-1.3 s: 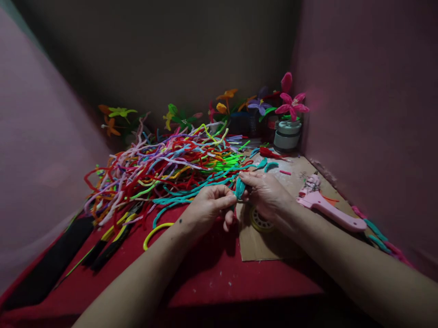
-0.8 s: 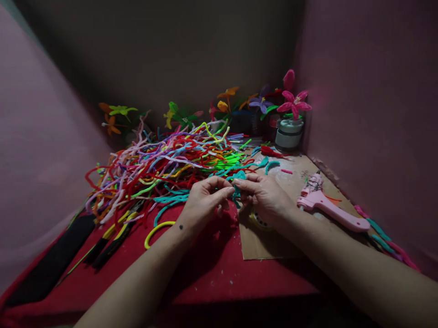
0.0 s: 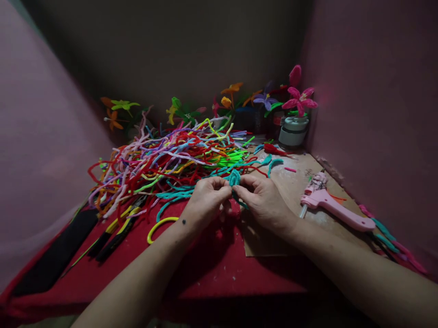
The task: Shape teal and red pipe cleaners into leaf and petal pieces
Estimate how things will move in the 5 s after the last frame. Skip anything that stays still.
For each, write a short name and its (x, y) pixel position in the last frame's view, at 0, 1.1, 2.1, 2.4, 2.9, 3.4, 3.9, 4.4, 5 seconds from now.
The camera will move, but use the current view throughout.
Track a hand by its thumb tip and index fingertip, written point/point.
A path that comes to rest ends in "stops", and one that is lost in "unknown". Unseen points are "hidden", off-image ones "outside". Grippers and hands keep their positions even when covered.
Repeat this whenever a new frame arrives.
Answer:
teal pipe cleaner petal: (234, 180) (234, 184) (235, 184) (234, 186) (232, 186) (232, 187) (230, 186) (231, 187) (230, 192)
left hand: (235, 190)/(233, 194) (237, 190)/(233, 191) (236, 196)/(233, 195) (234, 200)/(232, 193) (230, 199)/(230, 199) (233, 199)/(232, 202) (228, 198)/(227, 202) (234, 183)/(231, 187) (235, 184)/(233, 187)
right hand: (235, 187)/(239, 197) (236, 188)/(240, 193) (236, 190)/(237, 195) (236, 192)/(238, 196) (232, 192)/(233, 193) (230, 192)/(232, 190) (227, 198)/(230, 191) (227, 197)/(230, 198) (230, 199)/(229, 206)

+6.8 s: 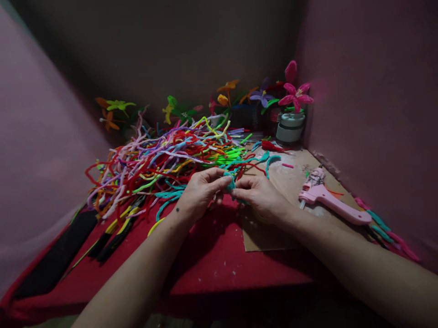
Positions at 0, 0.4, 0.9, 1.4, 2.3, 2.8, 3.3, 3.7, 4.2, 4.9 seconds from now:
teal pipe cleaner petal: (230, 183) (228, 188) (229, 191) (240, 175) (245, 173) (244, 173) (241, 173) (243, 170) (241, 172) (240, 173)
left hand: (233, 179)/(230, 185) (230, 176)/(224, 185) (229, 177)/(228, 184) (240, 186)/(234, 193) (242, 188)/(239, 200) (236, 181)/(237, 183) (233, 182)/(232, 189) (235, 178)/(237, 183) (235, 181)/(240, 186) (234, 179)/(231, 183)
right hand: (230, 193)/(231, 200) (228, 197)/(236, 206) (226, 198)/(233, 205) (236, 180)/(239, 183) (239, 178)/(243, 184) (239, 176)/(248, 185) (238, 182)/(244, 189) (240, 177)/(244, 182) (240, 181)/(242, 189) (236, 182)/(235, 183)

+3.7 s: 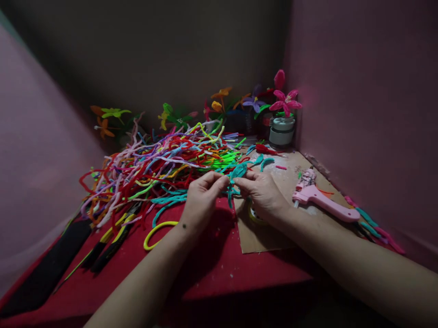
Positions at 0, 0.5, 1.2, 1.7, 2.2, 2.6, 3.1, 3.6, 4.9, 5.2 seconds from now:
teal pipe cleaner petal: (237, 174) (236, 176) (235, 177) (233, 182) (231, 181) (233, 183) (231, 183) (236, 186) (236, 183) (235, 181)
left hand: (230, 181)/(232, 187) (230, 185)/(235, 189) (229, 182)/(227, 187) (235, 187)/(232, 191) (233, 186)/(230, 195) (237, 191)/(231, 202) (233, 189)/(229, 197) (237, 192)/(233, 198) (238, 191)/(235, 200) (236, 188)/(235, 196)
right hand: (235, 181)/(239, 185) (234, 185)/(237, 192) (231, 185)/(230, 187) (236, 173)/(238, 186) (235, 171)/(231, 181) (230, 180)/(232, 191) (237, 169)/(235, 175) (236, 173)/(239, 179) (238, 170)/(241, 179) (241, 165)/(240, 172)

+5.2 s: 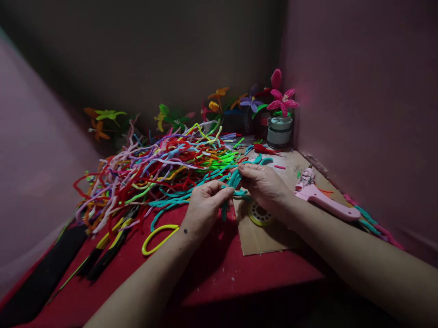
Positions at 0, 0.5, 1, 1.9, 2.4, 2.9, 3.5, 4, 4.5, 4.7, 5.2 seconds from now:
teal pipe cleaner petal: (234, 181) (235, 183) (233, 177) (234, 178) (232, 181) (231, 182) (227, 190) (226, 191) stops
scissors with yellow and red handles: (161, 239) (161, 239) (161, 239) (161, 239) (179, 236) (156, 250) (202, 217) (207, 215) (204, 217) (195, 219) (180, 231)
left hand: (236, 189)/(234, 197) (237, 191)/(234, 201) (235, 188)/(234, 197) (222, 184)/(221, 184) (168, 251)/(176, 245) (172, 247)/(176, 229) (199, 223)/(208, 202) (203, 223)/(214, 202) (197, 223)/(204, 215) (187, 225)/(193, 220) (194, 218)/(197, 216)
right hand: (240, 165)/(239, 173) (235, 170)/(242, 181) (231, 178)/(231, 185) (232, 188)/(233, 190) (228, 188)/(232, 189) (228, 191)/(234, 190) (225, 201)/(226, 197) (223, 202)/(230, 203) (226, 206)/(229, 204) (222, 203)/(228, 202) (219, 202)/(224, 202)

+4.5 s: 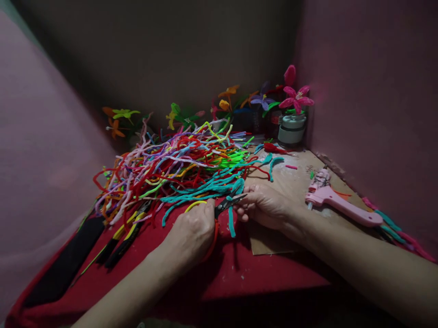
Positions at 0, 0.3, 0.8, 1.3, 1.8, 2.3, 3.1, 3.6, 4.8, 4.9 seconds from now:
teal pipe cleaner petal: (236, 190) (234, 190) (235, 188) (237, 191) (240, 188) (235, 192) (260, 147) (266, 159) stops
scissors with yellow and red handles: (216, 213) (207, 215) (196, 226) stops
long teal pipe cleaner: hidden hidden hidden hidden hidden hidden hidden hidden (215, 161) (205, 179)
left hand: (207, 219)/(214, 212) (198, 221)/(203, 217) (205, 214)/(208, 212) (239, 199)/(233, 210) (243, 196)/(241, 208) (240, 197)/(234, 205) (261, 146)/(258, 152) (212, 177)/(213, 178) (177, 176)/(178, 171) (184, 185)/(187, 179)
right hand: (237, 204)/(240, 202) (232, 200)/(239, 200) (230, 199)/(234, 200) (236, 188)/(231, 191) (233, 188)/(224, 189) (246, 190)/(231, 189) (224, 225)/(232, 225) (224, 243)/(235, 242) (223, 233)/(222, 234) (225, 215)/(217, 206)

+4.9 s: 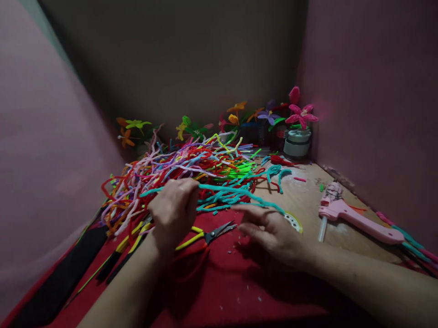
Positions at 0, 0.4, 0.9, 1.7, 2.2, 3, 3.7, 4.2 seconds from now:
long teal pipe cleaner: (219, 189) (248, 199) (256, 204) (246, 199) (226, 191) (203, 181) (214, 195) (212, 197)
left hand: (198, 194)/(202, 188) (234, 212)/(234, 213) (227, 216)/(233, 216) (242, 210)/(241, 184) (190, 178)/(190, 180) (142, 171)/(140, 174) (188, 178)/(189, 179) (197, 179)/(199, 176)
right hand: (241, 227)/(231, 216) (268, 177)/(250, 186) (293, 155)/(288, 168) (288, 159)/(282, 162) (262, 174)/(257, 179) (281, 164)/(272, 166) (235, 186)/(232, 190) (225, 211)/(231, 226)

